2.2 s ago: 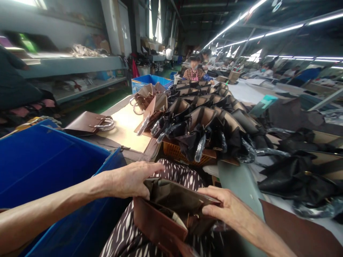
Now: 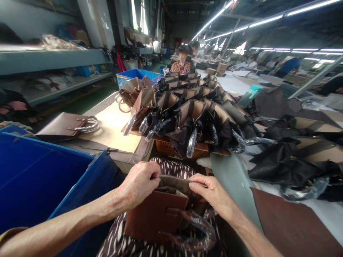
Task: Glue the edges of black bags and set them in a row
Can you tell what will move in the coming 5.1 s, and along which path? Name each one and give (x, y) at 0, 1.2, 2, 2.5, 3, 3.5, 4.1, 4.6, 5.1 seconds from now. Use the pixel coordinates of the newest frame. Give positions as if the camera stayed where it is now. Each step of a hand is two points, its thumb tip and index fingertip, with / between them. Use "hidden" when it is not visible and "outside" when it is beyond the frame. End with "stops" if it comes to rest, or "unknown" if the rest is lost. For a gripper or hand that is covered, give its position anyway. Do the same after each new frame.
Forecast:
brown leather handbag: (163, 211) (163, 212) (161, 218) (157, 221) (175, 203) (161, 209) (169, 216) (163, 217) (164, 213)
left hand: (155, 179)/(153, 182) (158, 182)/(166, 174) (158, 190)/(165, 185) (155, 188)/(163, 182) (128, 163)/(131, 157) (137, 229)/(135, 184) (125, 211)/(135, 209) (139, 205)/(146, 199) (140, 203)/(143, 200)
right hand: (190, 184)/(188, 191) (185, 188)/(183, 193) (183, 188)/(191, 202) (164, 188)/(162, 194) (173, 161)/(178, 171) (172, 165)/(177, 178) (204, 184)/(203, 183) (164, 182)/(159, 183) (162, 174)/(164, 181)

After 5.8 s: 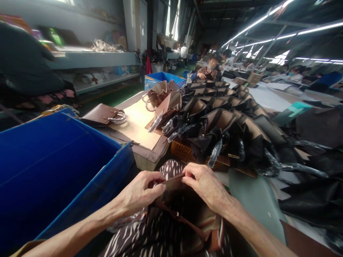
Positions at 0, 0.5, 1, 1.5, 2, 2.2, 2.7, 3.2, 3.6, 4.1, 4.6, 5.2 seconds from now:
brown leather handbag: (186, 214) (184, 212) (185, 214) (182, 211) (178, 212) (179, 212) (177, 207) (179, 213) (172, 215) (169, 215) (168, 218) (167, 218)
left hand: (163, 187)/(166, 194) (160, 188)/(157, 200) (162, 188)/(156, 200) (161, 191)/(167, 196) (160, 194)/(166, 202) (162, 196)/(167, 199) (178, 183)/(182, 185) (173, 189)/(181, 197) (169, 186)/(177, 189) (169, 185)/(178, 186) (180, 177)/(182, 181) (185, 181)/(183, 181)
right hand: (185, 176)/(190, 183) (182, 176)/(187, 180) (184, 174)/(183, 175) (181, 177)/(180, 179) (180, 180)/(179, 182) (181, 179)/(179, 181) (194, 181)/(189, 166) (215, 183)/(201, 180) (199, 187)/(196, 184) (194, 179)/(195, 184) (190, 177)/(189, 180) (193, 181)/(191, 179)

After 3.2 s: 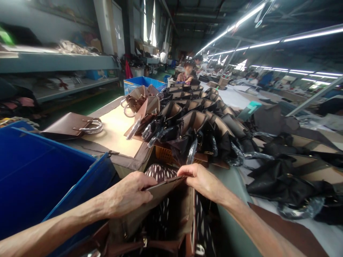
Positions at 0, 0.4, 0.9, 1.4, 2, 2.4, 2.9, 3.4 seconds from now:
brown leather handbag: (154, 221) (149, 225) (146, 226) (145, 230) (145, 230) (154, 230) (154, 235) (152, 242)
left hand: (147, 197)/(156, 204) (145, 195)/(154, 196) (145, 193)/(155, 192) (157, 183)/(160, 186) (162, 186)/(161, 186) (164, 185)/(158, 190) (167, 188)/(160, 188) (148, 215)/(128, 216)
right hand: (189, 182)/(178, 182) (175, 189)/(173, 187) (171, 182)/(173, 187) (168, 181)/(167, 184) (170, 184)/(169, 183) (177, 181)/(175, 188) (174, 184)/(168, 180) (159, 186)/(157, 188)

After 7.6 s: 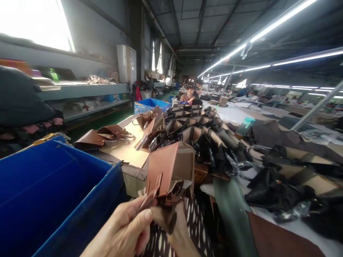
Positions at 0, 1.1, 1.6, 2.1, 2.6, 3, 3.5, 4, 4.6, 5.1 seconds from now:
brown leather handbag: (170, 178) (163, 202) (162, 196) (170, 211) (173, 214) (167, 217) (173, 221) (176, 222) stops
right hand: (164, 190)/(167, 181) (175, 219)/(175, 211) (175, 202)/(172, 190) (188, 208)/(183, 195) (191, 212)/(185, 197) (196, 222)/(188, 202) (191, 219)/(184, 201) (192, 214)/(186, 199) (191, 207)/(189, 199) (192, 203)/(191, 200)

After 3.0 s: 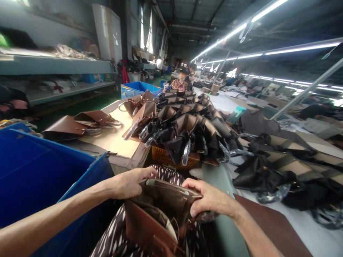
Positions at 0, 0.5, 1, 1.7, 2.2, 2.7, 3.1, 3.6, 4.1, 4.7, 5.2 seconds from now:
brown leather handbag: (162, 216) (169, 220) (173, 220) (174, 215) (173, 217) (174, 216) (173, 215) (174, 215) (173, 218) (173, 213) (171, 212)
left hand: (138, 192)/(159, 182) (169, 193)/(175, 198) (169, 188)/(172, 192) (169, 201)/(192, 198) unknown
right hand: (194, 217)/(184, 196) (189, 215)/(181, 195) (189, 209)/(182, 193) (188, 201)/(185, 192) (189, 197)/(187, 193) (190, 187)/(188, 193) (191, 192)/(189, 186) (192, 193)/(186, 190) (191, 193)/(181, 192) (191, 191)/(182, 192) (188, 188)/(180, 185)

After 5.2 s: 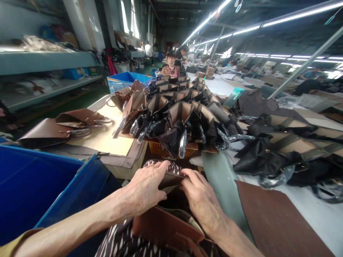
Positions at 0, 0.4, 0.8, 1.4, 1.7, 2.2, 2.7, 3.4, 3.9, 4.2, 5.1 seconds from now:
brown leather handbag: (169, 216) (168, 212) (168, 213) (168, 210) (168, 211) (169, 210) (168, 210) (168, 211) (163, 211) (163, 211) (165, 216)
left hand: (164, 193)/(169, 170) (161, 181)/(161, 186) (158, 179)/(159, 185) (157, 178)/(157, 182) (157, 179)/(156, 182) (157, 178)/(156, 180) (156, 176)/(155, 179) (157, 180)/(156, 179) (145, 192)/(160, 183) (152, 190)/(161, 186) (159, 188)/(162, 192)
right hand: (186, 185)/(177, 184) (184, 184)/(177, 183) (180, 187)/(176, 191) (185, 183)/(186, 169) (186, 182)/(185, 182) (187, 179)/(186, 188) (186, 180)/(183, 187) (178, 178)/(176, 183) (182, 180)/(181, 189) (182, 180)/(183, 190) (182, 186)/(190, 197)

